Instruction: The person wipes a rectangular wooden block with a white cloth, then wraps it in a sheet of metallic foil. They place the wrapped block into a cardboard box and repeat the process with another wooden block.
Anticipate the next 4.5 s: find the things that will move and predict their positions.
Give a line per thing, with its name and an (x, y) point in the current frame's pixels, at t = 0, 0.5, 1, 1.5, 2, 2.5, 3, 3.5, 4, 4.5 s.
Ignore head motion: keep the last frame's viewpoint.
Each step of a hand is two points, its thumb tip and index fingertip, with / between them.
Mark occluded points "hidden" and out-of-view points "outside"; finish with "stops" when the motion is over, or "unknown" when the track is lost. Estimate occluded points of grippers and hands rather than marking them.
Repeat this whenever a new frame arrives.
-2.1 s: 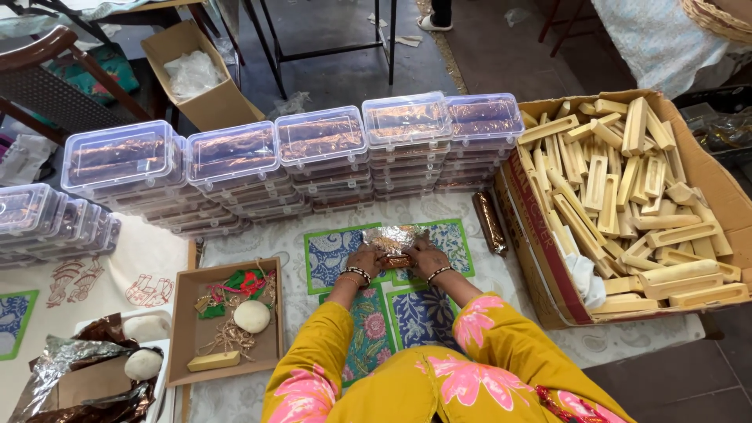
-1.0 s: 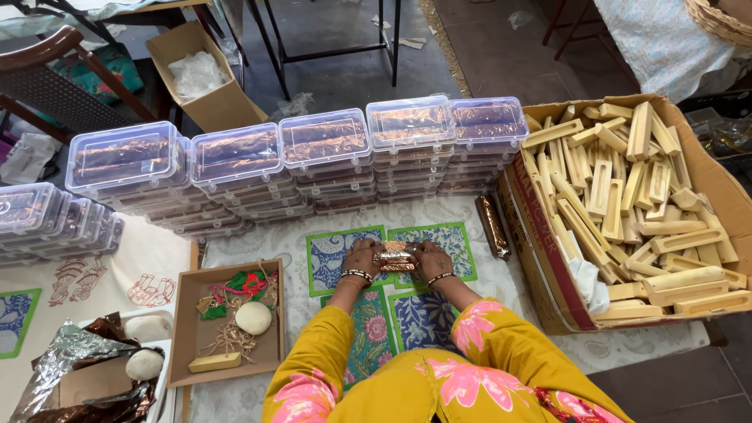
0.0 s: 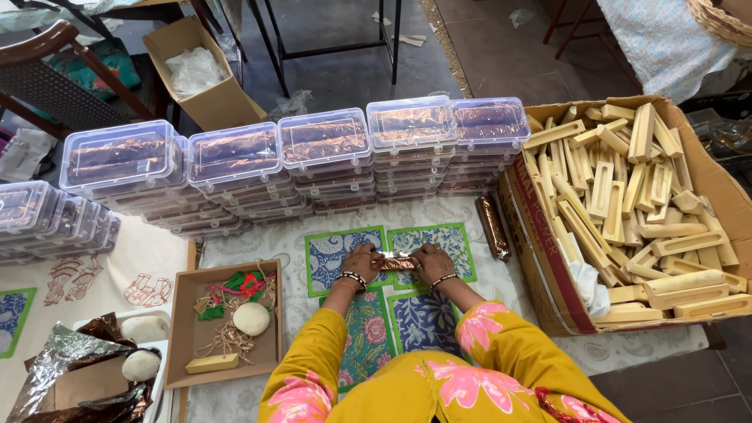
block wrapped in copper foil: (396, 262) (398, 259) (395, 259) (395, 259) (394, 266) (392, 263) (393, 264) (393, 272) (398, 219) (409, 214)
left hand: (375, 264)/(382, 256) (379, 271)/(382, 255) (374, 262)/(380, 251) (378, 268)/(382, 252) (374, 266)/(378, 257) (375, 263)/(379, 254) (374, 265)/(379, 254) (375, 278)/(375, 265) (371, 221)/(371, 214) (376, 221)/(373, 209)
right hand: (413, 259)/(411, 255) (417, 267)/(415, 249) (415, 261)/(412, 251) (414, 267)/(411, 247) (413, 263)/(410, 256) (408, 270)/(407, 248) (418, 276)/(406, 255) (422, 274)/(411, 262) (432, 219)/(424, 211) (439, 220)/(436, 202)

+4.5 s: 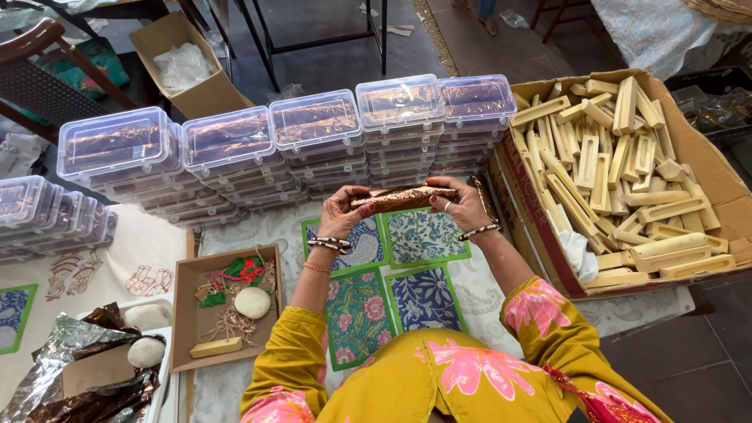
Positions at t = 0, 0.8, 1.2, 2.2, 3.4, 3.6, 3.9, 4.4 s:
block wrapped in copper foil: (403, 199) (450, 211) (466, 202) (478, 203) stops
long grooved wooden block: hidden hidden hidden (573, 195) (575, 179) (582, 160) (585, 153) (608, 174)
left hand: (370, 202)/(368, 191) (366, 257)/(365, 253) (342, 287)/(345, 280) (340, 284)/(342, 276) (356, 284)/(354, 275) (359, 283)/(357, 273) stops
right hand: (432, 198)/(428, 181) (457, 231)/(462, 217) (469, 222)/(479, 210) (481, 232)/(490, 220) (577, 200)/(592, 191) (581, 181)/(592, 175) (586, 173)/(587, 166) (621, 171)/(625, 172)

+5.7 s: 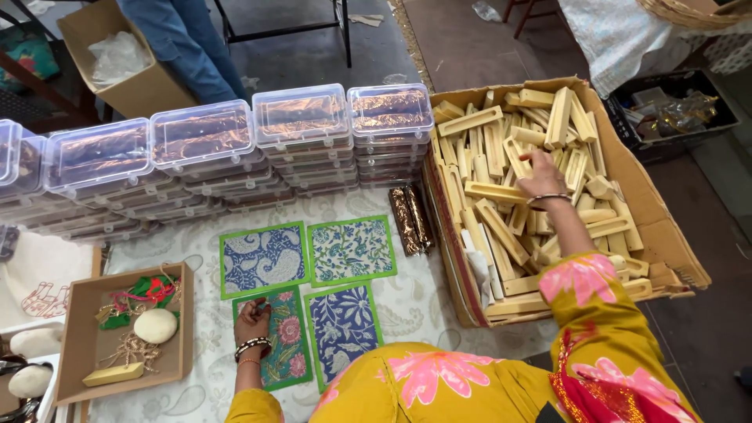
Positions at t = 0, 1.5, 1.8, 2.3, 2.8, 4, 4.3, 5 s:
grooved wooden block: hidden hidden hidden (499, 112) (338, 291) (278, 348) stops
grooved wooden block: hidden hidden hidden hidden (374, 259) (328, 279) stops
white cloth: (477, 266) (477, 266) (477, 266) (477, 266) (477, 266) (477, 266) (505, 221) (517, 223)
long grooved wooden block: (518, 160) (495, 186) stops
left hand: (270, 307)/(265, 299) (267, 308)/(264, 302) (268, 308)/(264, 303) (268, 308)/(263, 303) (289, 308)/(285, 302) (322, 320)/(319, 294) stops
right hand: (525, 180)/(523, 159) (479, 136)/(499, 136) (477, 154)/(501, 141) (501, 132)/(509, 125) (374, 278)/(373, 262) (416, 253)/(408, 248) (504, 208)/(508, 203) (515, 206)/(524, 217)

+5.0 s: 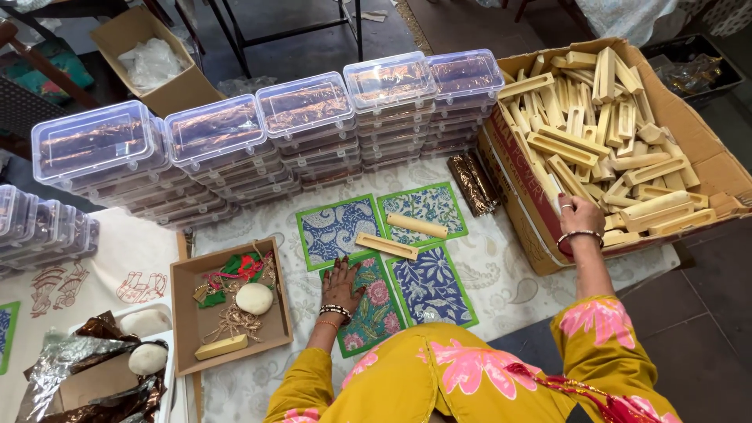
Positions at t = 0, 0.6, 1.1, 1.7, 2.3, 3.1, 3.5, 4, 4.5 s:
grooved wooden block: (387, 246) (387, 246) (335, 279) (324, 266) (326, 260) (303, 260) (330, 240) (323, 251) (308, 242)
white cloth: (566, 204) (396, 271) (386, 272) (384, 271) (311, 249) (296, 230) (256, 252) (330, 228) (239, 250)
left hand: (362, 288)/(357, 262) (387, 272)/(405, 269) (356, 268)/(351, 245) (318, 272)/(315, 265) (338, 261)/(347, 267) (319, 262)/(329, 265) (336, 280)/(339, 271) (332, 280)/(339, 270) (293, 241)/(320, 243)
right hand: (561, 194)/(566, 207) (396, 249)/(393, 248) (394, 280)/(387, 265) (399, 284)/(392, 272) (348, 259)/(339, 244) (350, 240)/(344, 227) (316, 271)/(304, 255) (368, 224)/(364, 214) (310, 275)/(292, 256)

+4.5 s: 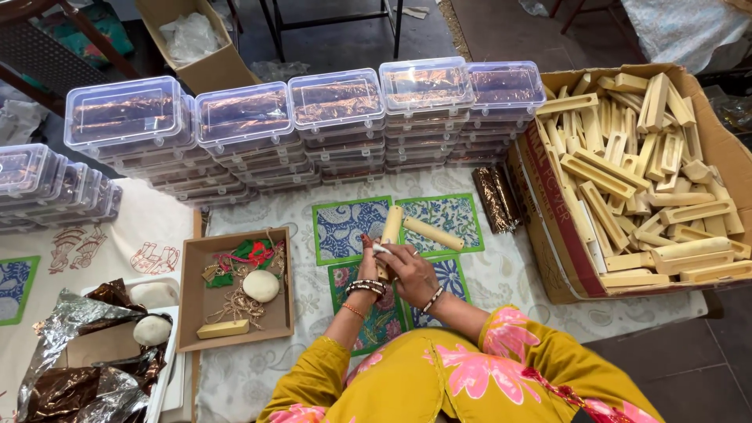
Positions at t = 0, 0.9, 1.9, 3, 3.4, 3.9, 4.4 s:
grooved wooden block: (389, 237) (403, 247) (359, 232) stops
grooved wooden block: (432, 233) hidden (408, 272) (414, 257) (403, 242) (413, 246) (406, 248)
white cloth: (381, 248) (414, 219) (420, 267) (407, 252) (433, 225) (423, 205) (418, 222)
left hand: (360, 237)/(385, 237) (399, 250)/(401, 259) (403, 286)/(396, 275) (413, 277)/(410, 266) (392, 253)/(401, 256) (408, 254)/(411, 255) (408, 267)/(406, 251)
right hand: (396, 270)/(380, 252) (426, 228)/(419, 214) (427, 277)/(417, 262) (421, 268)/(406, 252) (440, 235)/(436, 221) (433, 217)/(426, 202) (424, 227)/(415, 217)

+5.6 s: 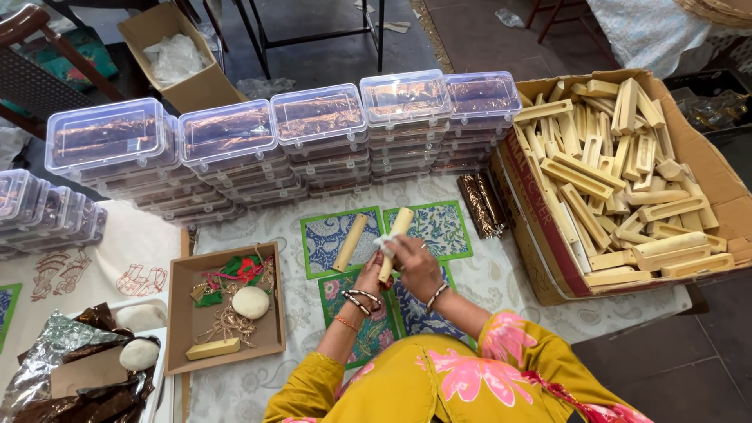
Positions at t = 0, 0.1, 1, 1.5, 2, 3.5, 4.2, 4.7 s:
grooved wooden block: (350, 242) (350, 242) (350, 242) (350, 242) (350, 242) (356, 244) (350, 244) (378, 241)
grooved wooden block: (395, 242) (394, 256) (393, 259) (393, 256) (396, 239) (389, 246) stops
white cloth: (384, 244) (400, 225) (404, 225) (397, 232) (377, 262) (423, 255) (422, 255) (395, 241)
left hand: (379, 253)/(388, 252) (381, 253)/(395, 256) (380, 261)/(388, 257) (381, 251)/(385, 260) (373, 254)/(383, 256) (350, 266)/(339, 255) (349, 263)/(340, 253) (377, 255)/(388, 261)
right hand: (395, 260)/(386, 246) (411, 237)/(402, 223) (415, 234)/(408, 218) (404, 240)/(396, 225) (395, 276)/(381, 259) (430, 255)/(425, 244) (429, 256)/(424, 245) (406, 258)/(395, 241)

